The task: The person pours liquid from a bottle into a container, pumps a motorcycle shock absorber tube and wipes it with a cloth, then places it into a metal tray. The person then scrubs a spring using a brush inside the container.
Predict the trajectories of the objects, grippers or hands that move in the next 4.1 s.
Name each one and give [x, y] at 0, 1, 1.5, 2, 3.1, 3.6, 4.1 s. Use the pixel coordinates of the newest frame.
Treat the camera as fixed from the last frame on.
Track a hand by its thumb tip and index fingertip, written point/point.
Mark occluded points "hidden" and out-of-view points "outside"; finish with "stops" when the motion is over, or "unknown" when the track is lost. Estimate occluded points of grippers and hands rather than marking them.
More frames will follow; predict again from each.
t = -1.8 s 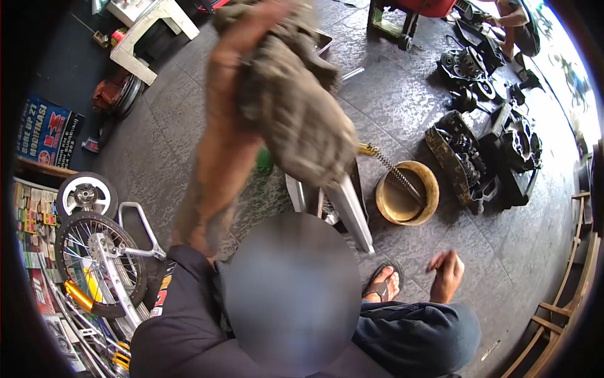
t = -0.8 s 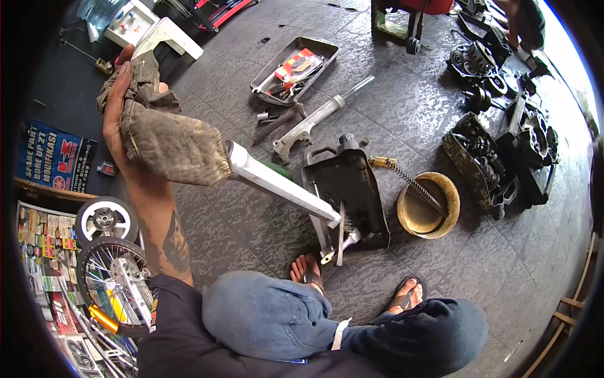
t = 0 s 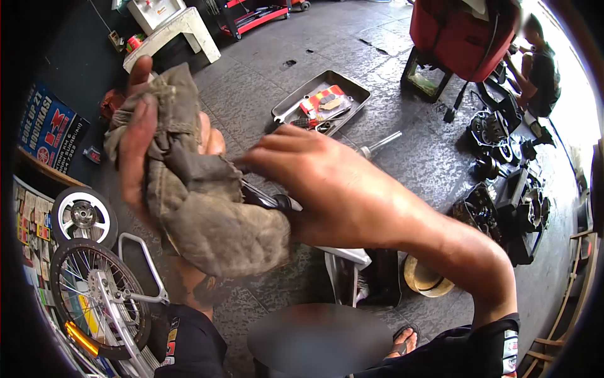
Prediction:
silver shock absorber tube: [293, 213] [277, 112] [291, 141] [309, 164] [338, 125] [301, 107] [284, 105]
dirty brown cloth: [198, 184] [220, 94] [228, 111] [228, 127] [266, 212] [271, 201] [268, 195]
left hand: [134, 109]/[159, 57] [188, 76]/[196, 72] [184, 82]/[193, 77] [180, 102]/[189, 79] [256, 193]/[256, 192] [257, 176]/[254, 174] [258, 175]/[256, 175]
right hand: [272, 200]/[256, 164] [450, 220]/[447, 216] [323, 148]/[327, 126] [304, 180]/[310, 156] [344, 134]/[337, 115] [302, 111]/[290, 98] [288, 104]/[274, 95]

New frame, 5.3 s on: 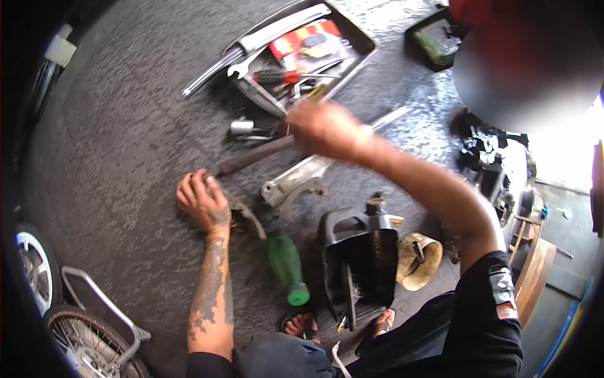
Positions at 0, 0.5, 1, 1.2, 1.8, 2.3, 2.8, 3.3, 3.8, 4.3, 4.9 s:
dirty brown cloth: [238, 210] [232, 206] [215, 253] [275, 330] [430, 307] [413, 304] [404, 302] stops
red brake pad package: [308, 46] [308, 46] [308, 46] [308, 46] [308, 46] [308, 46] [308, 46] [301, 42] [357, 41] [374, 80] [376, 91]
left hand: [210, 177]/[203, 171] [213, 178]/[201, 170] [182, 256]/[189, 244] [248, 327]/[263, 320] [430, 327]/[431, 311] [420, 258]/[418, 250] [309, 75]/[294, 67] [274, 53]/[268, 52] [345, 35]/[343, 30] [362, 77]/[358, 68] [295, 68]/[292, 46]
right hand: [299, 136]/[288, 122] [364, 161]/[356, 143] [427, 292]/[426, 290] [418, 312]/[416, 307] [431, 314]/[443, 305] [419, 308]/[427, 298] [434, 297]/[438, 288] [430, 304]/[432, 298] stops

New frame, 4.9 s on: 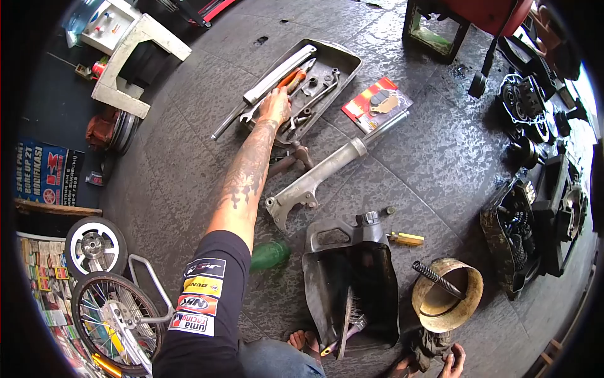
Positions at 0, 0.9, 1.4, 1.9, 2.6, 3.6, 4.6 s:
bunch of hand tools (pliers, screwdriver, wrenches): [294, 87] [294, 86] [295, 87] [297, 86] [296, 90] [299, 84] [299, 105]
left hand: [289, 105]/[284, 88] [286, 91]/[279, 82] [289, 103]/[283, 92] [304, 112]/[304, 101] [291, 110]/[291, 100] [295, 100]/[287, 96] [293, 107]/[288, 115]

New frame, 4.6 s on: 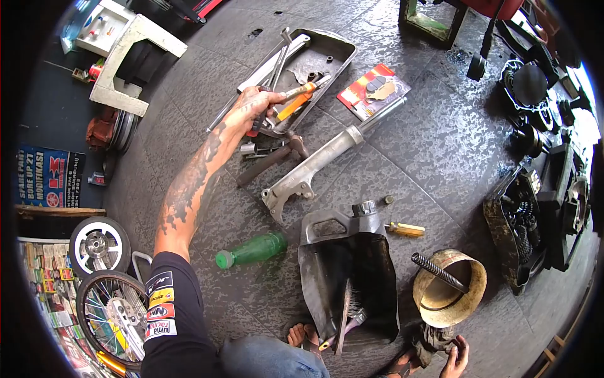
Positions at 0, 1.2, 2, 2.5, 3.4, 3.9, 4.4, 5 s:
bunch of hand tools (pliers, screwdriver, wrenches): [291, 94] [303, 97] [306, 90] [306, 91] [294, 103] stops
small metal puller tool: [253, 149] hidden hidden hidden [250, 151] [230, 141] [285, 371] [474, 359]
left hand: [285, 96]/[280, 104] [297, 117]/[289, 114] [301, 106]/[292, 99] [301, 106]/[302, 95] [247, 148]/[245, 135] [239, 145]/[224, 149] [286, 361]/[275, 338] [396, 350]/[399, 340]
right hand: [457, 345]/[459, 337] [458, 340]/[460, 331] [458, 337]/[460, 329] [458, 335]/[461, 326] [467, 337]/[469, 328] [464, 347]/[468, 337] outside/[422, 365] [477, 354]/[476, 349]

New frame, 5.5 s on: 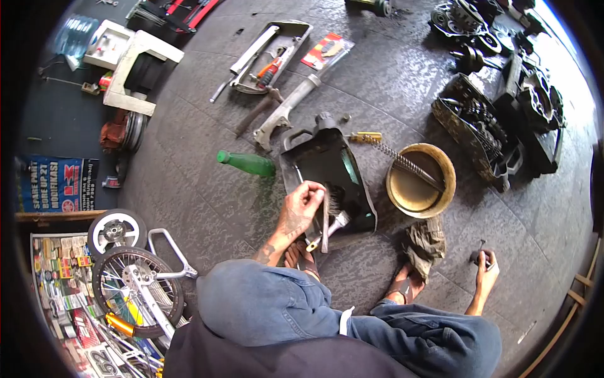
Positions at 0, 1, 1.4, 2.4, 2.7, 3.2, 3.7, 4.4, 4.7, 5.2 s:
long coil spring: [406, 163] [406, 163] [406, 163] [390, 151] [401, 147] [472, 160] [296, 159] [296, 157] [299, 157] [293, 155]
wooden wire brush: [327, 220] [327, 220] [327, 220] [327, 220] [327, 220] [327, 220] [327, 220] [327, 220] [327, 220] [335, 196]
left hand: [322, 191]/[324, 191] [296, 122]/[299, 118] [334, 123]/[334, 115] [315, 166]/[315, 166] [318, 174]/[318, 170] [309, 170]/[311, 168] [270, 151]/[271, 130] [280, 154]/[273, 142] [286, 154]/[280, 140] [275, 150]/[268, 139]
right hand: [484, 252]/[483, 252] [492, 311]/[490, 309] [441, 251]/[439, 252] [386, 168]/[392, 150] [384, 156]/[388, 143] [458, 162]/[461, 143] [292, 176]/[289, 155] [336, 233]/[326, 223] [319, 248]/[315, 238] [322, 235]/[325, 224]

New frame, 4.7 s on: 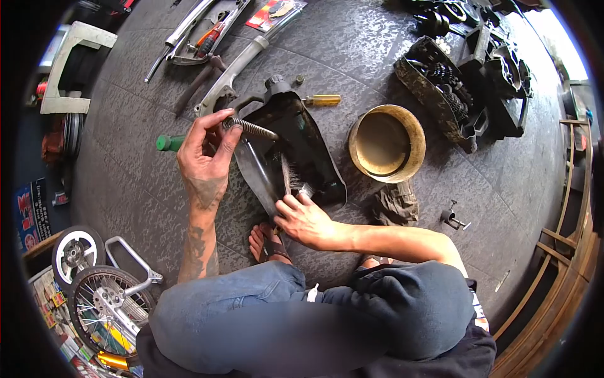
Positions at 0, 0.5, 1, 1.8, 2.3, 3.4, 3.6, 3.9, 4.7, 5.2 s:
long coil spring: [253, 129] [244, 128] [233, 128] [239, 130] [243, 137] [229, 137] [231, 136] [239, 139] [235, 144] [244, 146]
paintbrush with yellow-tipped handle: [294, 203] [293, 206] [304, 124] [305, 123] [295, 125] [289, 128] [297, 128] [296, 127] [282, 137] [287, 141]
wooden wire brush: [288, 180] [301, 170] [341, 193] stops
left hand: [241, 128]/[232, 112] [226, 125]/[216, 112] [235, 132]/[230, 114] [220, 129]/[212, 106] [204, 138]/[210, 120] [211, 137]/[216, 128] [215, 137]/[222, 123] [213, 131]/[231, 124] [202, 141]/[215, 127] [197, 143]/[217, 125]
right hand: [288, 229]/[282, 220] [291, 216]/[293, 204] [348, 102]/[330, 111] [300, 122]/[303, 124] [296, 126]/[300, 119] [284, 131]/[286, 128] [290, 133]/[291, 132] [291, 129]/[295, 127] [276, 142]/[283, 142] [289, 138]/[294, 132]

